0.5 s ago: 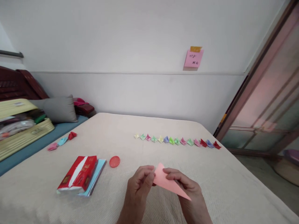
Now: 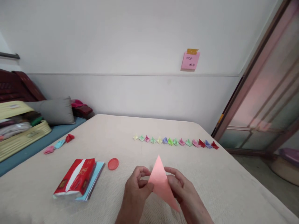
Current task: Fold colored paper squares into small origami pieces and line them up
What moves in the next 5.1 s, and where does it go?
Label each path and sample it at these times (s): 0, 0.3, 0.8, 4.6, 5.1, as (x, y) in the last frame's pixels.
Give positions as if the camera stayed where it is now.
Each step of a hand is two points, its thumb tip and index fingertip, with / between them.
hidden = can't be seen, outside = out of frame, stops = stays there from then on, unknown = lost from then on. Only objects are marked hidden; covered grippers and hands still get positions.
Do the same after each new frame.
pink folded paper triangle: (162, 184) (163, 185) (166, 187) (152, 174) (151, 174)
left hand: (152, 183)/(149, 174) (155, 188)/(154, 178) (158, 185)/(158, 191) (147, 174)/(146, 181) (146, 174)/(145, 181)
right hand: (168, 176)/(164, 169) (163, 182)/(163, 175) (163, 183)/(163, 176) unknown

